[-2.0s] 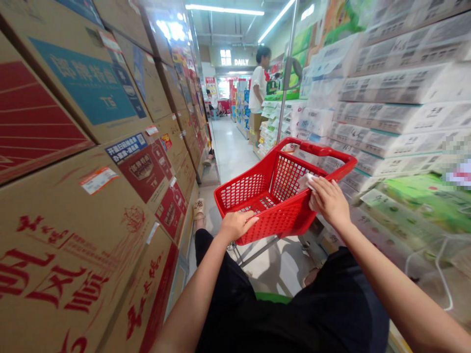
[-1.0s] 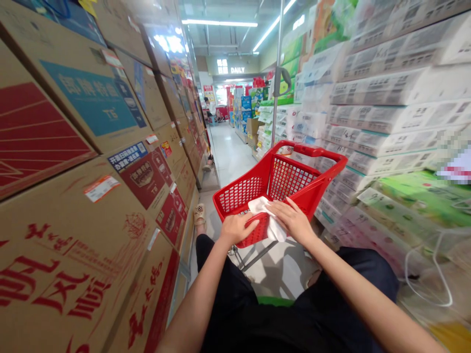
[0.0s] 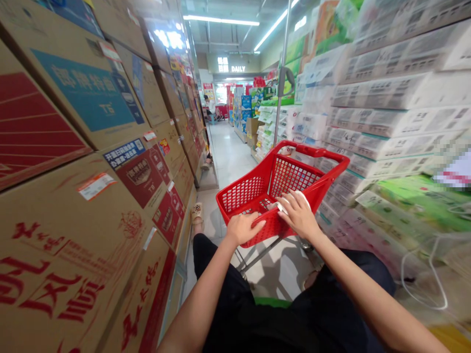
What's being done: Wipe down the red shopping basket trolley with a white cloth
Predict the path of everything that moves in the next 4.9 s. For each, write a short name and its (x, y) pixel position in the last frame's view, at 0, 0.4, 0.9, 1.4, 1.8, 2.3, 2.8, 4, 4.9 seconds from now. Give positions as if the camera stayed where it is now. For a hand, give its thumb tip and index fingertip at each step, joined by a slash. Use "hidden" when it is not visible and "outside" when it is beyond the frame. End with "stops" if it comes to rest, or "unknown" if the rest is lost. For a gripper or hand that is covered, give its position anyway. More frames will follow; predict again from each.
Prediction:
white cloth: (291, 203) (269, 219) (296, 203) (297, 197) (296, 204) (294, 204) (309, 196) (301, 197) (308, 195)
left hand: (264, 222)/(257, 222) (264, 223)/(258, 218) (265, 225)/(258, 220) (260, 225)/(254, 223) (284, 215)/(283, 203) (285, 199)/(285, 196) (283, 191)/(286, 187) (281, 208)/(279, 204) (282, 209)/(280, 206)
right hand: (282, 212)/(278, 197) (271, 227)/(265, 209) (291, 213)/(291, 196) (310, 199)/(303, 194) (311, 196)/(314, 188) (298, 197)/(297, 194) (312, 190)/(310, 183) (298, 207)/(287, 194) (306, 208)/(294, 191)

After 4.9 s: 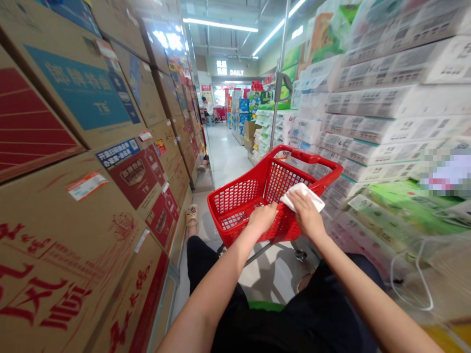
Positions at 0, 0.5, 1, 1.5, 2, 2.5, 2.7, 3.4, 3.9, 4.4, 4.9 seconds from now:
white cloth: (302, 198) (304, 197) (311, 193) (311, 194) (310, 194) (309, 195) (285, 207) (299, 198) (299, 199) (289, 204) (295, 200)
left hand: (277, 211)/(275, 208) (277, 211)/(274, 208) (277, 212)/(274, 210) (276, 212)/(274, 210) (276, 212)/(273, 209) (267, 216)/(262, 215) stops
right hand: (300, 210)/(289, 193) (302, 209)/(292, 192) (308, 207)/(298, 191) (304, 205)/(295, 190) (304, 206)/(294, 191) (303, 207)/(292, 192) (286, 220)/(274, 204) (299, 212)/(286, 197) (300, 214)/(287, 198) (293, 218)/(279, 202) (297, 215)/(284, 199)

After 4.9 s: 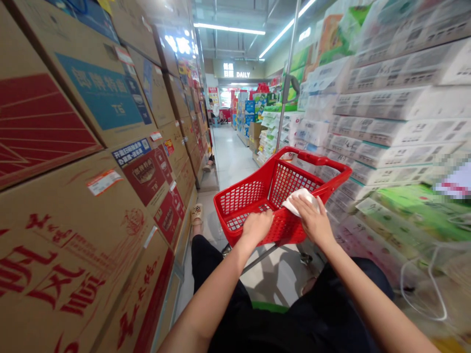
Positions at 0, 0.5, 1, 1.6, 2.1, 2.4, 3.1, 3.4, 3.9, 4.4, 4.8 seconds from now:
white cloth: (302, 202) (305, 200) (298, 205) (299, 204) (296, 206) (282, 216) (277, 219) (303, 204) (297, 207) (300, 206) (282, 215)
left hand: (272, 217)/(267, 217) (272, 217)/(268, 218) (271, 219)/(267, 216) (265, 224)/(259, 222) (265, 225)/(260, 222) (265, 225)/(260, 223) (258, 227)/(256, 223) (260, 228)/(257, 224) (259, 230)/(256, 216) stops
right hand: (303, 217)/(290, 200) (303, 217)/(289, 201) (301, 219)/(287, 202) (299, 219)/(286, 201) (297, 223)/(284, 204) (286, 230)/(273, 211) (278, 234)/(265, 215) (300, 220)/(289, 202) (295, 224)/(284, 205) (299, 223)/(287, 204) (287, 232)/(273, 214)

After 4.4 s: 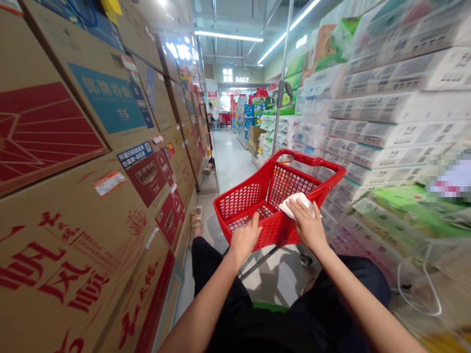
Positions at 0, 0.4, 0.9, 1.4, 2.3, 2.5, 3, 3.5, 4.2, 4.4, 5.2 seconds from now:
red shopping trolley: (274, 201) (274, 201) (273, 201) (267, 201) (262, 196) stops
white cloth: (298, 205) (281, 214) (280, 214) (278, 211) (272, 208) (283, 204) (284, 204) (282, 207) (276, 216) (283, 205) (274, 215)
left hand: (260, 229)/(257, 214) (260, 228)/(257, 213) (260, 228)/(257, 213) (259, 228)/(257, 214) (255, 226)/(249, 226) (256, 227)/(252, 227) (260, 228)/(256, 227) (262, 228)/(258, 227) stops
right hand: (297, 222)/(285, 203) (286, 231)/(272, 213) (281, 229)/(268, 214) (277, 224)/(267, 208) (276, 222)/(265, 207) (282, 217)/(272, 202) (287, 216)/(276, 201) (284, 221)/(273, 205) (279, 230)/(266, 216) (287, 219)/(275, 204) (279, 229)/(267, 214)

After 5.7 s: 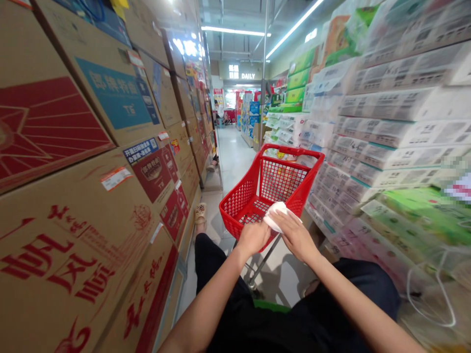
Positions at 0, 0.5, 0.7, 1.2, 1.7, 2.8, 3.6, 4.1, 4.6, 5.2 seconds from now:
white cloth: (278, 216) (277, 217) (288, 206) (287, 206) (288, 208) (289, 221) (286, 229) (289, 231) (294, 232) (297, 225)
left hand: (268, 229)/(266, 227) (269, 228)/(266, 227) (270, 228)/(266, 228) (269, 228)/(266, 228) (271, 233)/(271, 225) (276, 239)/(272, 236) (274, 238)/(275, 223) (276, 239)/(278, 221) (281, 239)/(282, 220) (285, 236)/(285, 218)
right hand: (283, 231)/(272, 215) (283, 231)/(271, 215) (291, 221)/(280, 205) (290, 219)/(281, 203) (291, 222)/(281, 206) (293, 238)/(283, 221) (289, 245)/(277, 229) (291, 247)/(280, 230) (297, 249)/(286, 232) (301, 242)/(291, 224)

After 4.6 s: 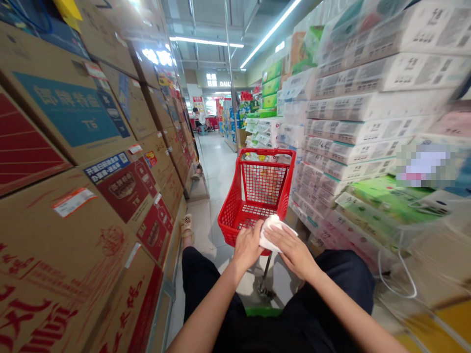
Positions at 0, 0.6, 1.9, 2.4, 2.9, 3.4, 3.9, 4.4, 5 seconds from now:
white cloth: (275, 232) (277, 226) (281, 221) (283, 221) (288, 226) stops
left hand: (265, 241)/(264, 222) (269, 237)/(267, 219) (272, 239)/(269, 220) (265, 238)/(265, 226) (263, 238)/(261, 234) (262, 237)/(261, 235) stops
right hand: (280, 249)/(267, 234) (283, 241)/(272, 225) (282, 236)/(273, 219) (289, 234)/(279, 218) (285, 243)/(278, 224) (285, 246)/(276, 226) (279, 246)/(271, 226) (278, 247)/(271, 227) (282, 246)/(275, 227)

